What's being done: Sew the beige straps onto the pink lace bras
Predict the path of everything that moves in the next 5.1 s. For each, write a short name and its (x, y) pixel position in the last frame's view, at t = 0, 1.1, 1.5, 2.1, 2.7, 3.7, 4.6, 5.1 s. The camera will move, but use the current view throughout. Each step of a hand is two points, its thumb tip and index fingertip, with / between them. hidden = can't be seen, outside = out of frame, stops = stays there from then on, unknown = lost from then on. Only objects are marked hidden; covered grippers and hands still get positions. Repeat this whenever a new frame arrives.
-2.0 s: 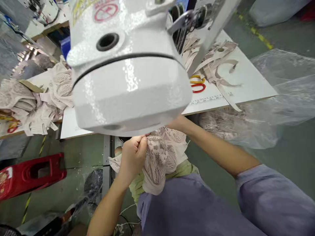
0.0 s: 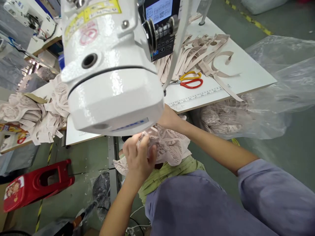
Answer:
pink lace bra: (165, 146) (168, 144) (162, 145) (159, 148) (163, 145) (197, 177) (181, 170) (177, 174)
beige strap: hidden hidden hidden (166, 138) (168, 136) (180, 142) (169, 146) (166, 147)
left hand: (152, 146)/(147, 136) (159, 143)/(153, 130) (143, 142)/(139, 134) (137, 135)/(135, 143) (139, 133)/(135, 134) (190, 163)/(186, 167) (171, 155)/(170, 165) (170, 154)/(171, 162)

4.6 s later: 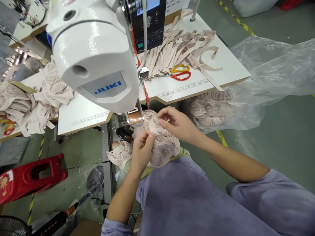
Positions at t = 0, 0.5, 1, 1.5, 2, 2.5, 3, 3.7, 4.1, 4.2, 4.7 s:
pink lace bra: (162, 146) (158, 148) (161, 144) (156, 147) (156, 148) (157, 147) (159, 146) (180, 148) (160, 139) (159, 137) (154, 148)
scissors with red and yellow handles: (177, 73) (177, 73) (176, 71) (183, 94) (172, 139) (172, 139) (174, 88) (176, 75) stops
beige strap: (153, 127) (151, 127) (158, 129) (155, 132) (156, 132) (156, 132) (157, 132) (223, 109) (207, 115) (203, 119) (152, 135)
left hand: (154, 133)/(154, 142) (153, 132)/(154, 140) (150, 133)/(154, 139) (146, 132)/(152, 137) (147, 131)/(152, 133) (149, 131)/(154, 136) (144, 134)/(143, 142) (157, 156)/(154, 162) (128, 137)/(123, 135) (126, 135)/(123, 132) (145, 142)/(147, 137)
right hand: (158, 123)/(158, 122) (161, 138)/(152, 138) (183, 71)/(177, 67) (182, 98)/(182, 93) (173, 145)/(171, 138) (175, 145)/(170, 140) (176, 94)/(176, 88) (239, 79)/(232, 97) (253, 71)/(240, 86) (223, 85)/(217, 94) (155, 140)/(158, 144)

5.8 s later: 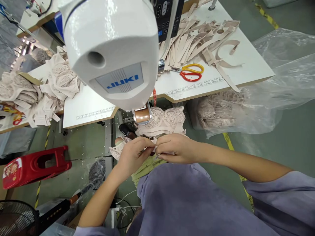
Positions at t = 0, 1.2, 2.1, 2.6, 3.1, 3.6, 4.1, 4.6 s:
pink lace bra: (158, 146) (162, 147) (164, 149) (162, 146) (158, 132) (155, 132) (153, 133) (160, 125)
beige strap: (155, 143) (153, 141) (163, 136) (162, 132) (147, 113) (147, 114) (147, 115) hidden
left hand: (150, 147)/(155, 148) (149, 139)/(151, 139) (153, 139)/(155, 140) (152, 135)/(152, 140) (133, 129)/(142, 120) (135, 126)/(140, 121) (130, 126)/(141, 121) (135, 123)/(140, 118)
right hand: (160, 154)/(161, 158) (154, 143)/(154, 148) (161, 139)/(157, 141) (157, 132)/(155, 135) (147, 115)/(156, 113) (144, 117)/(146, 116) (149, 121)/(146, 111) (150, 109)/(144, 107)

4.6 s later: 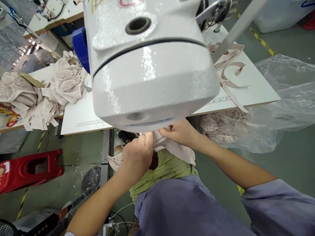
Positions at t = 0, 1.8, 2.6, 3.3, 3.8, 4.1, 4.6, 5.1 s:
pink lace bra: (170, 147) (170, 145) (145, 178) (157, 175) (162, 170) (162, 172) (170, 167) (164, 174)
scissors with red and yellow handles: (200, 94) (200, 94) (200, 94) (200, 94) (200, 94) (200, 94) (192, 91) (198, 105)
beige strap: hidden hidden (135, 150) (142, 153) hidden hidden hidden hidden
left hand: (142, 141)/(148, 136) (142, 141)/(143, 135) (128, 160)/(126, 165) (140, 158)/(144, 156) (145, 153)/(149, 155) (146, 151)/(148, 157) (147, 151)/(148, 157) (147, 154)/(150, 157)

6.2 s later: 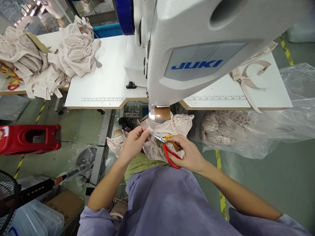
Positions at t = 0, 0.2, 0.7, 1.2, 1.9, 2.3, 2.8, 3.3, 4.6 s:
pink lace bra: (157, 149) (155, 149) (161, 147) (162, 153) (184, 137) (183, 124) (178, 121) (180, 121) (178, 121)
scissors with red and yellow handles: (167, 146) (164, 144) (178, 144) (206, 93) (214, 82) stops
beige strap: hidden hidden (162, 134) (167, 126) (178, 112) hidden hidden hidden hidden
left hand: (150, 129)/(149, 136) (149, 130)/(149, 135) (142, 128)/(144, 130) (136, 131)/(139, 131) (168, 122)/(167, 130) (160, 119)/(159, 114) (158, 116)/(158, 114) (154, 117)/(153, 114) (154, 115)/(155, 113)
right hand: (169, 154)/(167, 141) (165, 150)/(162, 139) (178, 146)/(173, 138) (199, 95)/(197, 92) (178, 113)/(181, 121) (168, 97)/(169, 96) (167, 95)/(168, 94) (165, 94)/(164, 94) (171, 96)/(170, 97)

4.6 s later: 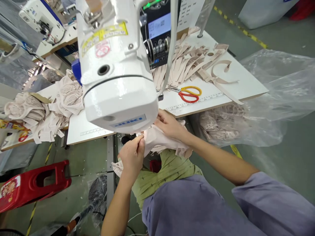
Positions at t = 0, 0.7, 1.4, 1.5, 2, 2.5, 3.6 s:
pink lace bra: (163, 140) (163, 167) (170, 185) (163, 175) (200, 185) (191, 182) (169, 178)
beige strap: hidden (177, 165) (148, 156) hidden hidden hidden (160, 151)
beige strap: (227, 92) (227, 92) (227, 92) (227, 92) (227, 92) (223, 77) (180, 136)
left hand: (141, 140)/(143, 137) (157, 160)/(160, 159) (142, 178)/(150, 179) (135, 167)/(143, 165) (187, 162)/(181, 154) (182, 162)/(176, 170) (161, 161)/(158, 166)
right hand: (151, 120)/(151, 119) (171, 179)/(172, 178) (178, 148)/(184, 135) (179, 152)/(185, 139) (203, 179)/(206, 182) (225, 78)/(231, 73) (179, 142)/(173, 141)

